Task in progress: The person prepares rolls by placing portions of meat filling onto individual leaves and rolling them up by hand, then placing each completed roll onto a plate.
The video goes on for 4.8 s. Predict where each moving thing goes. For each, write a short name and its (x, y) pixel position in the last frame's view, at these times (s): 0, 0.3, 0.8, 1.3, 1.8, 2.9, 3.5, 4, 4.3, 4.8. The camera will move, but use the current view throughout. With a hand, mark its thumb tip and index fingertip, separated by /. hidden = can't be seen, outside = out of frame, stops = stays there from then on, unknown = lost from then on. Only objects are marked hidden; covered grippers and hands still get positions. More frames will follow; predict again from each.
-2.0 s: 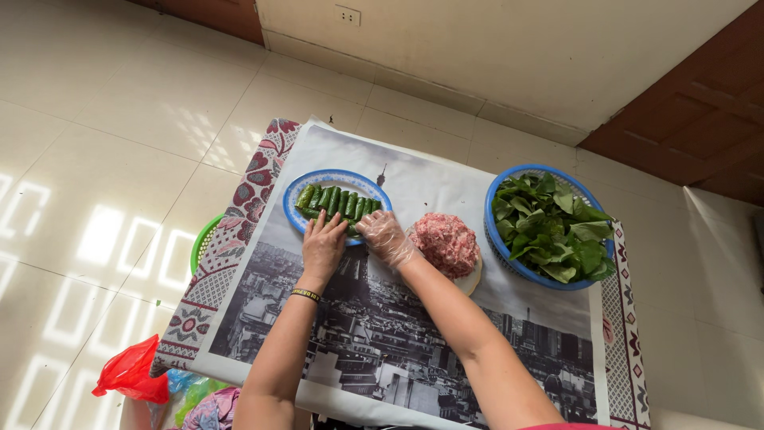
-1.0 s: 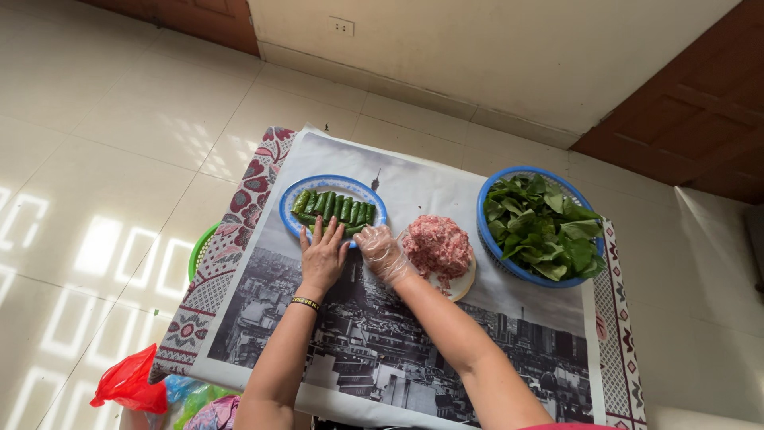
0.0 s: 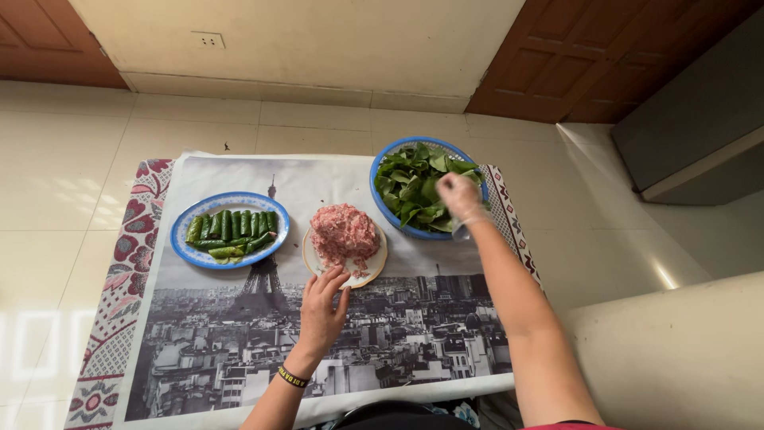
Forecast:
small green leaf: hidden (456, 182) (391, 268) (415, 266) (476, 209) hidden hidden hidden hidden hidden
large green leaf: hidden hidden hidden hidden (465, 187) (395, 271) (388, 285) (392, 271) (383, 272) (373, 274)
left hand: (347, 288)/(347, 274) (351, 287)/(350, 271) (400, 280)/(395, 273) (402, 280)/(399, 279) (393, 276)/(396, 276) (379, 275)/(390, 272) (385, 284)/(397, 285) (371, 277)/(385, 269) stops
right hand: (439, 187)/(441, 187) (453, 179)/(453, 177) (403, 269)/(404, 265) (422, 240)/(418, 239) (468, 193)/(470, 195) (394, 271)/(392, 239) (385, 294)/(371, 249) (389, 281)/(389, 250) (395, 280)/(397, 246) (382, 286)/(372, 262)

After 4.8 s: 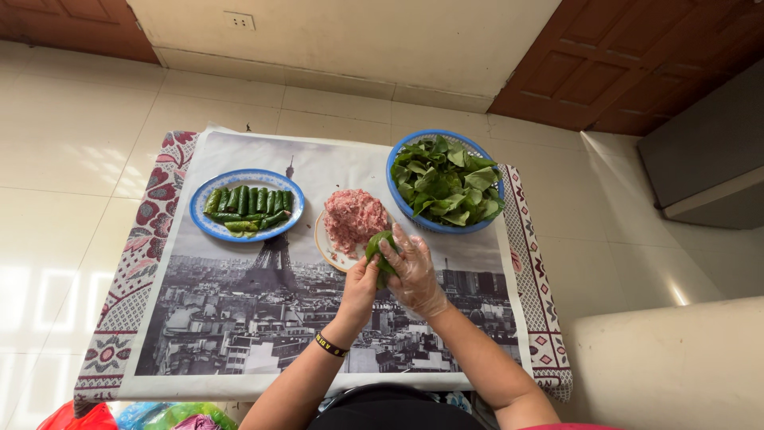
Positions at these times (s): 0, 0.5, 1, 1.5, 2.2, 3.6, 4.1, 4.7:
large green leaf: (381, 254) (371, 263) (362, 271) (323, 272) (318, 269) (353, 272) stops
left hand: (377, 257)/(389, 252) (369, 267)/(374, 261) (360, 275)/(362, 274) (318, 272)/(320, 273) (313, 269)/(316, 268) (350, 266)/(357, 246) (348, 261)/(354, 248) (350, 258)/(355, 247)
right hand: (389, 265)/(382, 239) (386, 255)/(377, 245) (365, 269)/(365, 270) (352, 251)/(349, 239) (331, 254)/(328, 250) (344, 257)/(350, 232) (355, 261)/(353, 235) (367, 254)/(364, 252)

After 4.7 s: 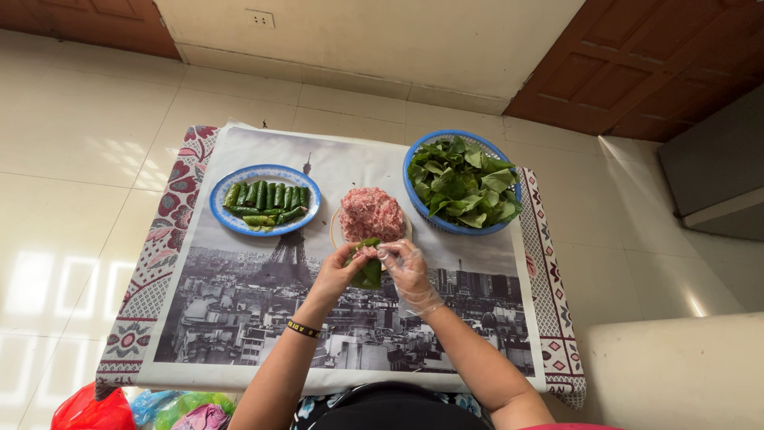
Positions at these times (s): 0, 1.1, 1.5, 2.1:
right hand: (382, 254)/(380, 252) (384, 244)/(383, 227) (381, 256)/(375, 246) (389, 266)/(373, 247)

